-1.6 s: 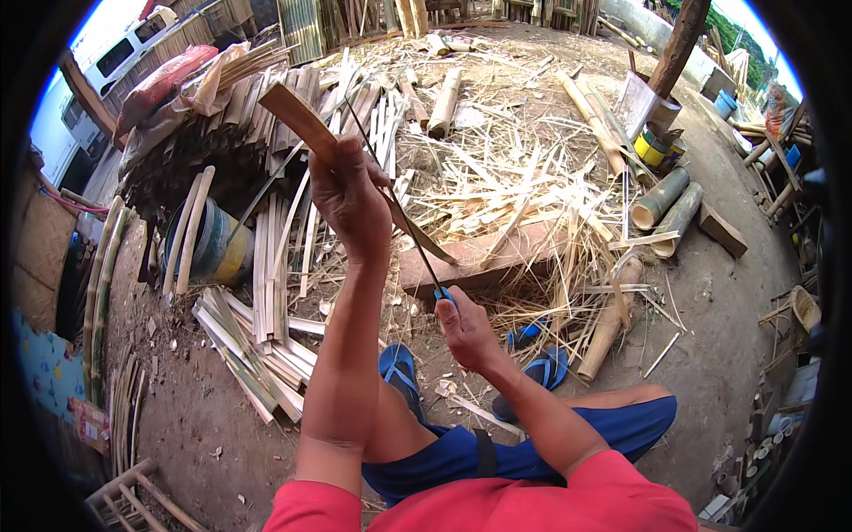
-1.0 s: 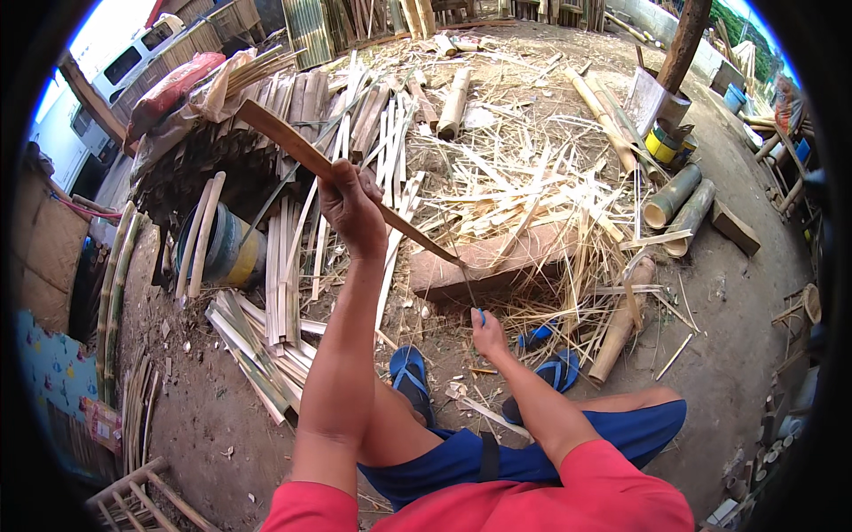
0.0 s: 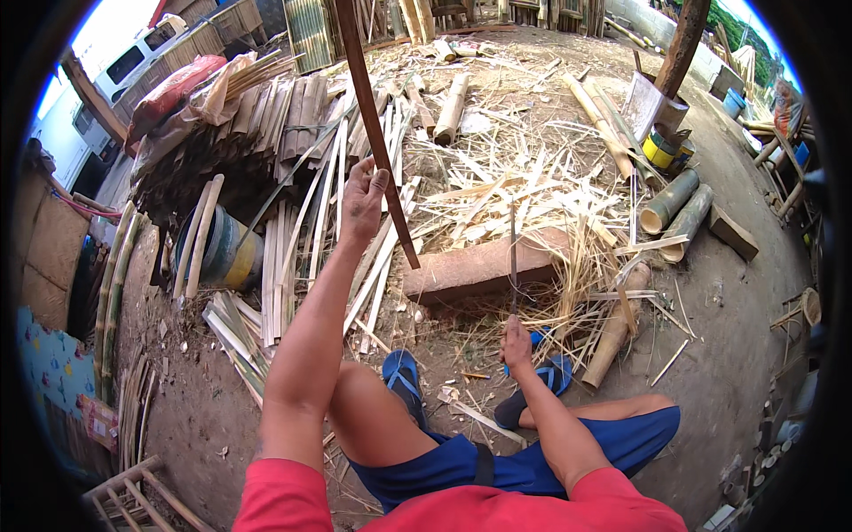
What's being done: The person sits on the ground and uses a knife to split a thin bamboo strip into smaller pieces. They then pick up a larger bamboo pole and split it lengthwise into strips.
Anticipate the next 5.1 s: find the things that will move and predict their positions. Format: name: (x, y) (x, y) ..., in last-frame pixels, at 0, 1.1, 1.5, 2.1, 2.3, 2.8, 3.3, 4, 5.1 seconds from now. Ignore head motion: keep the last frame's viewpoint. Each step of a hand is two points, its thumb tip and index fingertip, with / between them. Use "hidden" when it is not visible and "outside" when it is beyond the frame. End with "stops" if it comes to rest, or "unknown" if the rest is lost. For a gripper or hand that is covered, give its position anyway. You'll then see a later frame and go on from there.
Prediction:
long knife with blue handle: (514, 273) (447, 288) (449, 294) (464, 294) (493, 298) (486, 279) (445, 194) (432, 266) (444, 271)
green-backed bamboo strip: hidden (383, 278) (383, 281) (337, 201) (338, 198) (381, 213) (393, 229) (389, 238) (386, 212)
left hand: (382, 177)/(378, 164) (368, 306)/(356, 300) (373, 336)/(361, 324) (360, 253)/(352, 248) (317, 146)/(301, 138) (370, 146)/(348, 133) (386, 173)/(368, 162) (383, 185)/(361, 176) (370, 164)/(367, 164)
right hand: (513, 316)/(506, 334) (453, 328)/(465, 336) (450, 336)/(460, 341) (471, 339)/(479, 347) (492, 339)/(498, 347) (501, 338)/(505, 324) (483, 316)/(495, 276) (454, 313)/(464, 299) (455, 295)/(466, 291)

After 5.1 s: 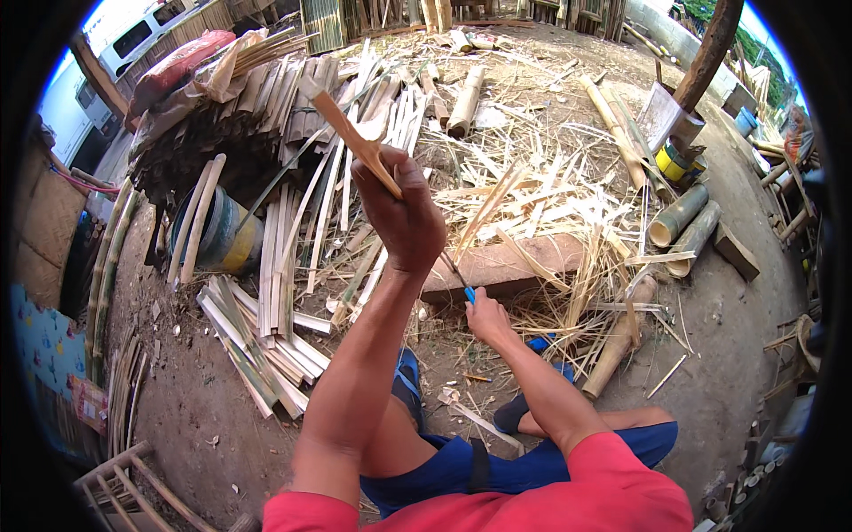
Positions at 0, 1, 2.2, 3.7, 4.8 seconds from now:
long knife with blue handle: (455, 271) (537, 272) (450, 254) (448, 253) (480, 286)
green-backed bamboo strip: (410, 213) (411, 212) (400, 228) (409, 212) (401, 187)
left hand: (401, 160)/(396, 159) (364, 174)/(367, 129) (313, 174)/(357, 185) (367, 174)/(394, 179) (421, 202)/(420, 195)
right hand: (466, 298)/(477, 293) (537, 322)/(546, 317) (472, 319)/(472, 327) (477, 322)/(480, 330) (487, 318)/(481, 338)

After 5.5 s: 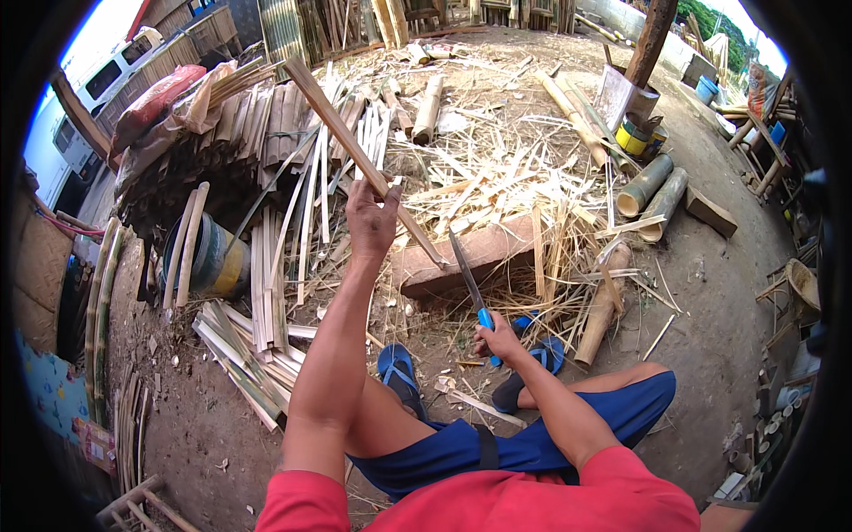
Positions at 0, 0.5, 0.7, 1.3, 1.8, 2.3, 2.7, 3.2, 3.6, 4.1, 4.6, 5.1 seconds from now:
long knife with blue handle: (470, 283) (405, 210) (420, 233) (435, 256) (433, 250) (442, 263) (420, 251) (426, 253) (458, 275) (447, 275) (435, 273) (460, 298)
green-backed bamboo strip: (379, 184) (378, 210) (385, 221) (385, 213) (369, 210) (362, 209) (357, 206) (352, 210) (362, 212) (368, 201) (362, 205) (372, 183)
left hand: (397, 187)/(388, 181) (358, 159)/(355, 155) (368, 169)/(363, 168) (365, 162)/(358, 164) (344, 166)/(337, 168) (337, 163)/(326, 163) (296, 165)/(317, 155) (276, 176)/(320, 182) (277, 187)/(327, 183) (314, 166)/(340, 172) (308, 170)/(330, 181) (404, 216)/(403, 216)
right hand: (478, 324)/(481, 322) (447, 299)/(454, 276) (446, 294)/(455, 280) (451, 300)/(461, 286) (451, 289)/(462, 286) (461, 303)/(470, 298) (452, 311)/(460, 319) (456, 299)/(462, 315) (472, 305)/(476, 326) (460, 306)/(464, 326) (447, 305)/(454, 313) (467, 326)/(473, 340)

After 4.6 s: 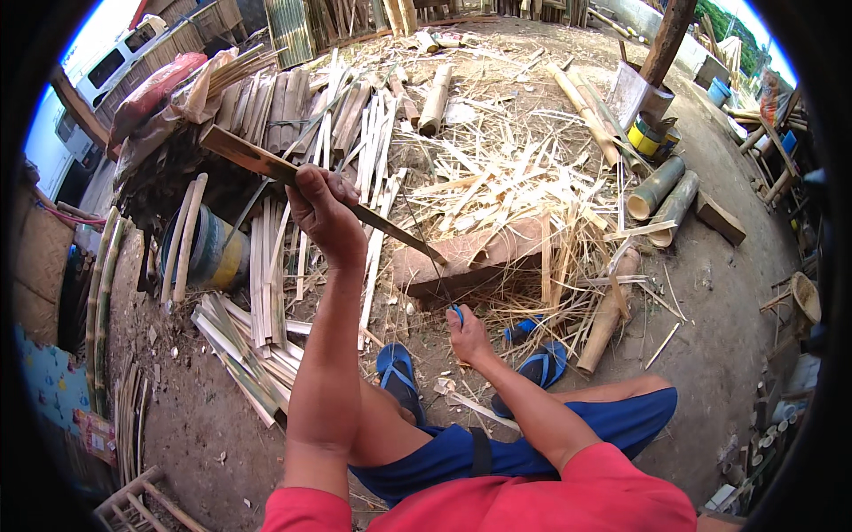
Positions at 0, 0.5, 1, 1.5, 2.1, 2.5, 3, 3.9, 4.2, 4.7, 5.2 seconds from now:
long knife with blue handle: (438, 275) (463, 299) (428, 275) (433, 249) (452, 276) (456, 277) (471, 276) (433, 182) (421, 186) (440, 249) (445, 251)
green-backed bamboo strip: (359, 211) (373, 180) (379, 207) (373, 248) hidden hidden hidden hidden hidden hidden hidden
pale split bamboo strip: hidden hidden hidden hidden (372, 266) (376, 267) (325, 201) (399, 210) (409, 220) (391, 220) (400, 211)
left hand: (299, 173)/(324, 184) (406, 216)/(406, 215) (378, 198)/(387, 206) (372, 301)/(374, 301) (358, 274)/(352, 274) (372, 316)/(365, 306) (352, 263)/(346, 242) (366, 142)/(352, 132) (384, 156)/(369, 144) (373, 166)/(357, 156) (368, 144)/(354, 134)
right hand: (449, 309)/(456, 318) (470, 328)/(475, 343) (425, 326)/(431, 325) (426, 297)/(433, 298) (454, 331)/(461, 330) (458, 334)/(464, 332) (478, 328)/(483, 328) (476, 303)/(486, 273) (468, 294)/(479, 270) (460, 293)/(472, 279) (468, 294)/(480, 285)

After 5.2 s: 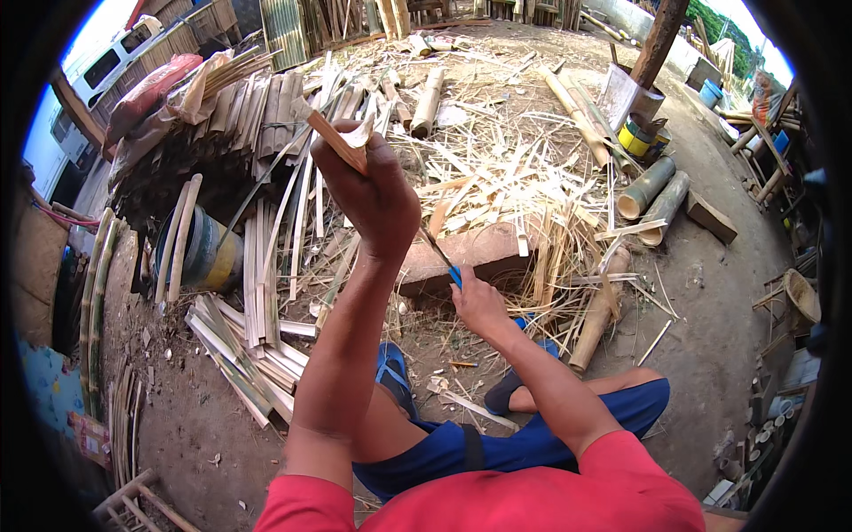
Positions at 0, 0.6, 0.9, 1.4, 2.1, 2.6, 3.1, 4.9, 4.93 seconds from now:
long knife with blue handle: (437, 249) (437, 244) (454, 265) (418, 220) (412, 229) (402, 228) (443, 260) (400, 239) (409, 240)
pale split bamboo strip: (393, 206) (386, 193) (388, 199) (382, 203) (378, 206) (377, 210) (363, 213) (375, 209) (372, 208)
left hand: (363, 141)/(350, 132) (358, 141)/(354, 137) (352, 139)/(337, 138) (309, 161)/(359, 159) (300, 169)/(350, 169) (297, 168)/(332, 166) (279, 173)/(317, 170) (328, 155)/(334, 164) (325, 157)/(332, 166)
right hand: (460, 291)/(471, 282) (453, 278)/(462, 270) (465, 294)/(475, 287) (465, 304)/(466, 314) (457, 310)/(460, 320) (446, 303)/(450, 310) (465, 311)/(473, 318) (437, 304)/(444, 314) (437, 309)/(444, 317)

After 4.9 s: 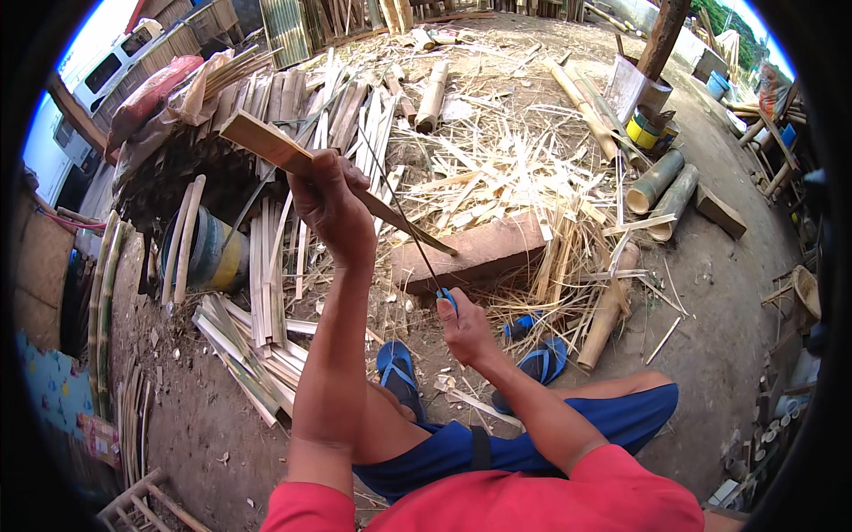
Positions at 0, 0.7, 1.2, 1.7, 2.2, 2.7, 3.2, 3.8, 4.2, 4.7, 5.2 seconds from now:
long knife with blue handle: (413, 234) (472, 269) (484, 271) (421, 224) (436, 247) (422, 233) (409, 196) (444, 254) (446, 267) (407, 238) (424, 240)
pale split bamboo strip: (370, 203) (364, 179) (373, 179) (366, 206) (377, 209) (355, 204) (366, 197) (354, 191) (345, 200) (350, 204) (333, 203)
left hand: (319, 153)/(328, 161) (385, 185)/(377, 173) (387, 177)/(378, 176) (340, 143)/(334, 131) (348, 154)/(343, 149) (318, 150)/(313, 149) (336, 139)/(332, 142) (297, 154)/(300, 122) (292, 167)/(294, 142) (282, 165)/(301, 142) (264, 167)/(303, 157)
right hand: (441, 304)/(449, 312) (487, 303)/(485, 324) (485, 322)/(492, 317) (455, 306)/(463, 280) (451, 289)/(461, 281) (444, 288)/(452, 275) (446, 267)/(455, 260) (453, 291)/(465, 294) (452, 304)/(462, 297) (444, 308)/(455, 305) (452, 293)/(460, 302)

